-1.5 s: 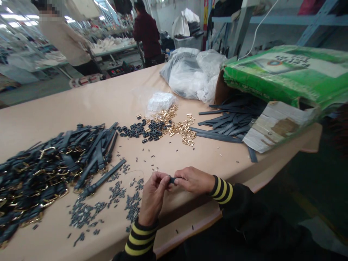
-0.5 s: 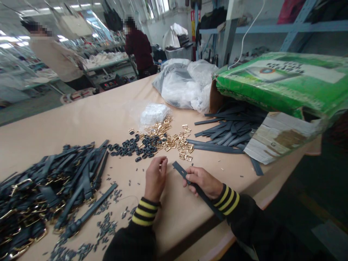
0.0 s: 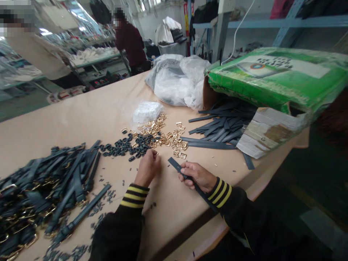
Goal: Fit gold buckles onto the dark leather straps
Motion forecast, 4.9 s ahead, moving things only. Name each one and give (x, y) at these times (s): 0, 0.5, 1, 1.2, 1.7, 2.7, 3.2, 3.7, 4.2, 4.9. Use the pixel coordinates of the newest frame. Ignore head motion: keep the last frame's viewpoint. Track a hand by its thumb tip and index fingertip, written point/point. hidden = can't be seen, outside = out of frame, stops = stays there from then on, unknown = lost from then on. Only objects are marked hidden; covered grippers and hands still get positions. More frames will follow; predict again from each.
dark leather strap: (193, 183) (187, 204) (172, 204) (173, 200) (168, 204) (167, 205) (179, 217) (171, 207) (167, 191) (166, 191)
gold buckle: (156, 153) (155, 193) (170, 204) (169, 206) (168, 207) (172, 205) (172, 216) (155, 209) (142, 207) (143, 209)
left hand: (159, 156)/(159, 157) (157, 195)/(155, 190) (170, 204)/(170, 204) (171, 202)/(169, 199) (165, 204)/(167, 203) (167, 211)/(169, 204) (177, 224)/(177, 215) (163, 205)/(160, 212) (152, 200)/(155, 206) (153, 203)/(154, 207)
right hand: (180, 170)/(180, 171) (171, 197)/(164, 197) (172, 205)/(171, 202) (173, 207)/(169, 204) (172, 206)/(170, 207) (171, 207)/(180, 207) (176, 225)/(183, 220) (172, 214)/(178, 215) (147, 162)/(147, 163) (165, 196)/(165, 201)

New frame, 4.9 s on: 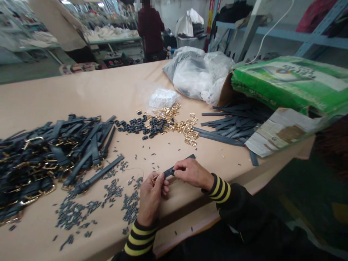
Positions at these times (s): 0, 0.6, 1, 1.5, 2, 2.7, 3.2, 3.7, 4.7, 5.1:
dark leather strap: (177, 167) (181, 167) (184, 170) (186, 170) (188, 169) (188, 173) (192, 185) (191, 185) (187, 187) (185, 187)
gold buckle: (155, 178) (162, 182) (166, 182) hidden hidden (166, 182) hidden hidden hidden hidden
dark leather keeper loop: (180, 166) (181, 165) hidden hidden hidden (190, 170) (193, 185) (190, 186) (185, 188) hidden
dark leather keeper loop: (172, 171) (177, 173) (178, 177) (178, 176) (178, 180) (178, 179) hidden hidden hidden hidden
left hand: (165, 174)/(164, 179) (172, 179)/(170, 187) (173, 179)/(172, 188) (172, 178)/(174, 186) (172, 178)/(176, 186) (176, 180)/(175, 187) (187, 186)/(183, 193) (186, 187)/(185, 192) (182, 187)/(180, 195) (184, 185)/(183, 191)
right hand: (176, 171)/(175, 175) (178, 173)/(180, 180) (180, 174)/(179, 179) (179, 178)/(182, 176) (179, 183)/(182, 182) (195, 168)/(192, 159) (197, 185)/(199, 191) (193, 188)/(195, 194) (188, 190)/(192, 195) (185, 193)/(191, 195)

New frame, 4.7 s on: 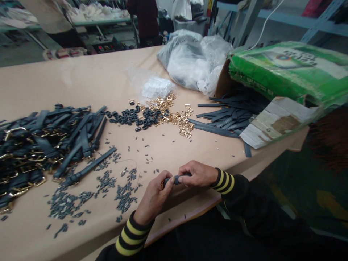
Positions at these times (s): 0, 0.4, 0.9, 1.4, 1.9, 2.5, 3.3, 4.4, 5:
dark leather strap: (179, 178) (176, 179) (168, 167) (101, 159) stops
dark leather strap: hidden hidden (217, 128) (204, 128) (180, 187) (189, 189) (181, 173) (177, 167) (179, 174)
dark leather keeper loop: hidden hidden hidden hidden hidden (169, 176) hidden (163, 169) (172, 172)
left hand: (174, 178)/(172, 186) (175, 177)/(174, 182) (156, 167)/(153, 171) (85, 171)/(81, 169) (162, 172)/(164, 185) (165, 175)/(169, 172) (162, 161)/(163, 167) (164, 168)/(166, 168) (168, 170)/(169, 170)
right hand: (180, 181)/(184, 186) (177, 184)/(183, 186) (174, 160)/(178, 155) (207, 131)/(207, 132) (174, 183)/(176, 185) (169, 177)/(171, 177) (166, 167)/(170, 169) (175, 169)/(177, 173) (174, 171)/(178, 177)

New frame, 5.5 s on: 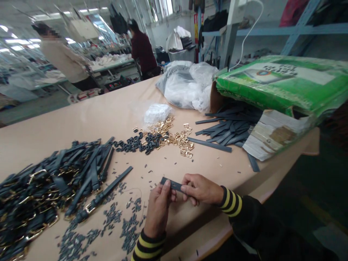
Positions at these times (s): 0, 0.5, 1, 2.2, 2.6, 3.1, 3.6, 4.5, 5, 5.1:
dark leather strap: (184, 189) (203, 170) (203, 170) (194, 202) (185, 202) (178, 204) (178, 203) (176, 207) (181, 212) (181, 215)
gold buckle: hidden hidden hidden (163, 192) (177, 202) (172, 208) (182, 202) (179, 209) stops
bunch of gold buckles: (175, 139) (177, 139) (163, 167) (159, 167) stops
left hand: (170, 182)/(174, 192) (181, 136)/(179, 132) (160, 173)/(162, 165) (161, 192)/(161, 189) (176, 197)/(178, 199) (172, 205)/(176, 209) (175, 201)/(179, 208) (178, 208)/(182, 211) (180, 216)/(179, 206) (181, 217)/(182, 207)
right hand: (180, 189)/(184, 190) (194, 160)/(196, 162) (195, 161)/(196, 162) (184, 199)/(179, 196) (177, 203)/(178, 203) (178, 210)/(176, 213) (182, 207)/(181, 202) (178, 211)/(186, 211) (181, 213)/(185, 213) (180, 216)/(188, 214)

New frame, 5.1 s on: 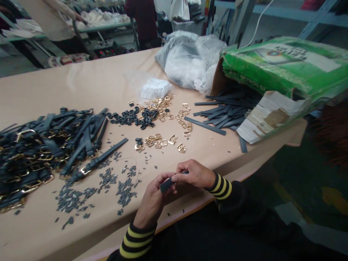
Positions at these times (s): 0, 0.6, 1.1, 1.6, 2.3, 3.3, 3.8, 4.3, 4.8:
dark leather strap: (172, 180) (170, 180) (176, 172) (163, 169) (161, 163) (167, 175) (167, 169) (169, 165) (174, 165)
gold buckle: (171, 176) (169, 177) (163, 174) (153, 171) (141, 171) (151, 175) (145, 171) (151, 172) (157, 173)
dark leather keeper loop: hidden hidden hidden hidden (163, 162) (170, 166) (173, 167) hidden hidden
dark leather keeper loop: hidden hidden hidden hidden (138, 135) (158, 168) (167, 153) (165, 167) (168, 169)
left hand: (172, 181)/(173, 175) (169, 183)/(171, 181) (169, 174)/(168, 180) (161, 172)/(163, 174) (150, 167)/(152, 172) (158, 175)/(161, 178) (152, 171)/(155, 169) unknown
right hand: (172, 180)/(178, 180) (169, 182)/(177, 183) (167, 180)/(174, 179) (163, 170)/(165, 172) (138, 134)/(139, 135) (160, 168)/(162, 168) (169, 156)/(168, 156) (168, 167)/(168, 166) (170, 166)/(169, 169)

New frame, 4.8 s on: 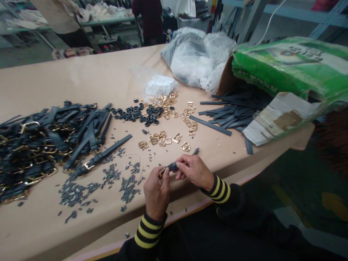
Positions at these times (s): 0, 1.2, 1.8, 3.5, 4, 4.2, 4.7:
dark leather strap: (179, 164) (178, 161) (182, 168) (176, 171) (112, 150) (91, 144) (101, 147)
dark leather strap: (210, 125) (210, 125) (210, 125) (210, 125) (202, 122) (207, 123) (183, 166)
left hand: (167, 171)/(167, 171) (166, 172)/(172, 174) (172, 175)/(172, 177) (170, 170)/(173, 181) unknown
right hand: (175, 165)/(174, 167) (175, 171)/(176, 168) (182, 169)/(176, 171) (174, 175)/(182, 181) (195, 125)/(197, 125) (206, 124)/(206, 124) (179, 155)/(181, 158)

